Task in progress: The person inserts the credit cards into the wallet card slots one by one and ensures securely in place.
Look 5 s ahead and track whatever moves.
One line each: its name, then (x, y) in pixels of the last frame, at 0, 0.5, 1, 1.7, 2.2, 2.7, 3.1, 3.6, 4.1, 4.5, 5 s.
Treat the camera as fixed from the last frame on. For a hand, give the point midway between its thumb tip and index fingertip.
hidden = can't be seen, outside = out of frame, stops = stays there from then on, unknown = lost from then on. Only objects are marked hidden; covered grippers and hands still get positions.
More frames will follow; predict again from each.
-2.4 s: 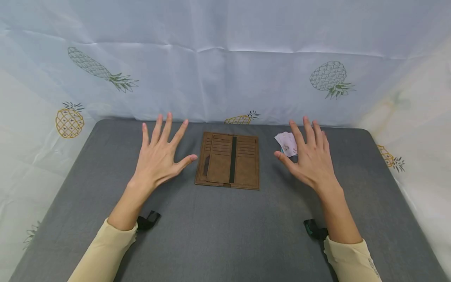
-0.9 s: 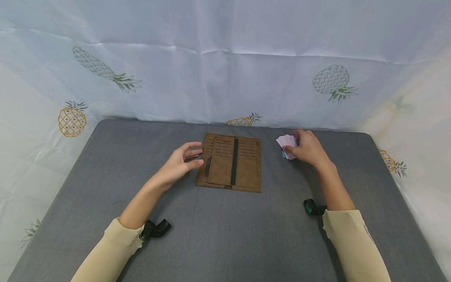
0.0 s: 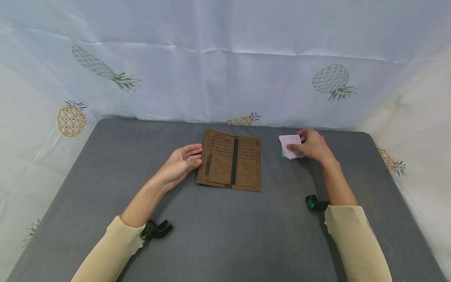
pink floral card: (292, 146) (284, 141) (262, 141) (257, 145) (254, 146) (253, 148) (252, 150) (251, 155) (252, 159) (252, 160) (256, 163)
left hand: (199, 153) (201, 156) (203, 157) (205, 158) stops
right hand: (296, 140) (292, 130) (271, 133) (267, 138) (264, 139) (263, 141) (261, 145) (260, 155) (260, 161) (261, 159) (284, 142)

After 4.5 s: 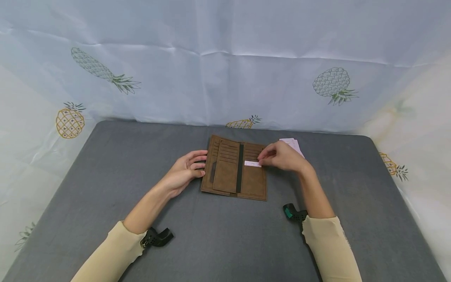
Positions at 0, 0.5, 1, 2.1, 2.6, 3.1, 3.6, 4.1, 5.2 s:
brown leather wallet: (235, 168) (235, 168) (235, 169) (241, 171) (245, 174) (245, 174) stops
pink floral card: (292, 147) (292, 147) (292, 149) (262, 146) (246, 153) (242, 155) (240, 157) (239, 163) (238, 168)
left hand: (204, 163) (205, 163) (206, 164) (211, 167) (214, 170) stops
right hand: (261, 162) (284, 145) (295, 147) (272, 136) (256, 146) (252, 149) (250, 152) (246, 161) (246, 168)

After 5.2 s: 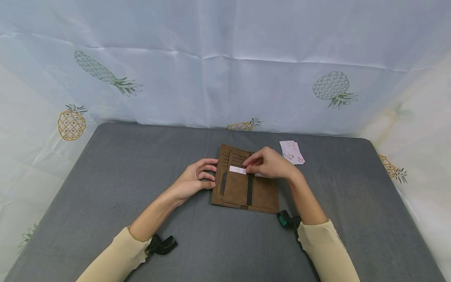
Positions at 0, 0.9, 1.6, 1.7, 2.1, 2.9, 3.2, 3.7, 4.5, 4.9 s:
pink floral card: (238, 170) (248, 178) stops
pink floral card: (294, 154) (294, 154) (292, 153) (292, 153) (292, 153) (286, 146) (270, 148) (266, 151) (273, 150) (263, 152)
right hand: (246, 170) (293, 143) (296, 149) (296, 149) (297, 151) (294, 144) (276, 143) (269, 144) (276, 140) (269, 143)

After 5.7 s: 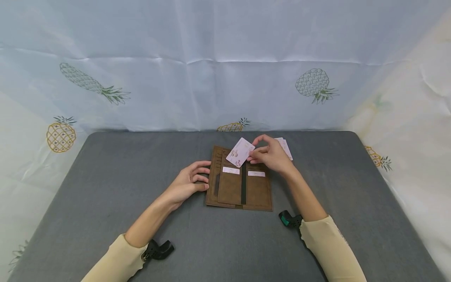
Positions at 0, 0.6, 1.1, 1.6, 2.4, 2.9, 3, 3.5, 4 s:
brown leather wallet: (240, 179) (241, 188) (241, 190) (240, 190) (241, 190) (241, 191) (241, 190) (241, 190) (237, 186)
pink floral card: (240, 153) (239, 161) (237, 165) (236, 167) (236, 171) (235, 172) (235, 172) (231, 169) (231, 169)
right hand: (252, 150) (248, 157) (246, 162) (245, 166) (243, 171) (242, 172) (242, 173) (251, 160) (281, 141)

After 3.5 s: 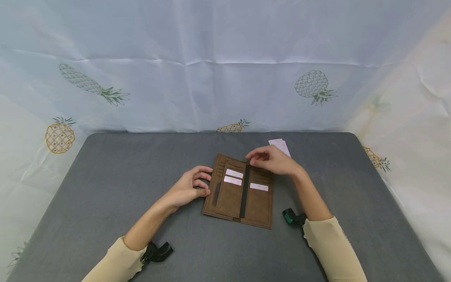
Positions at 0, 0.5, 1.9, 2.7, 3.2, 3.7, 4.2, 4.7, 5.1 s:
pink floral card: (280, 148) (281, 150) (271, 147) (253, 156) (254, 163) (255, 167) (255, 171) (255, 174) (255, 175)
right hand: (251, 161) (280, 142) (276, 136) (259, 145) (262, 154) (263, 160) (263, 167) (263, 173) (262, 174)

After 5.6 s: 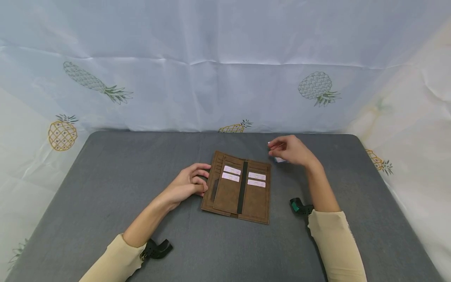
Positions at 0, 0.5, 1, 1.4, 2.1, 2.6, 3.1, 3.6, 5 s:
pink floral card: (278, 153) (280, 152) (281, 155) (279, 153) (278, 153) (254, 153) (240, 152) (239, 157) (237, 165)
right hand: (270, 152) (281, 147) (284, 151) (283, 150) (285, 144) (264, 143) (251, 148) (249, 150) (246, 162)

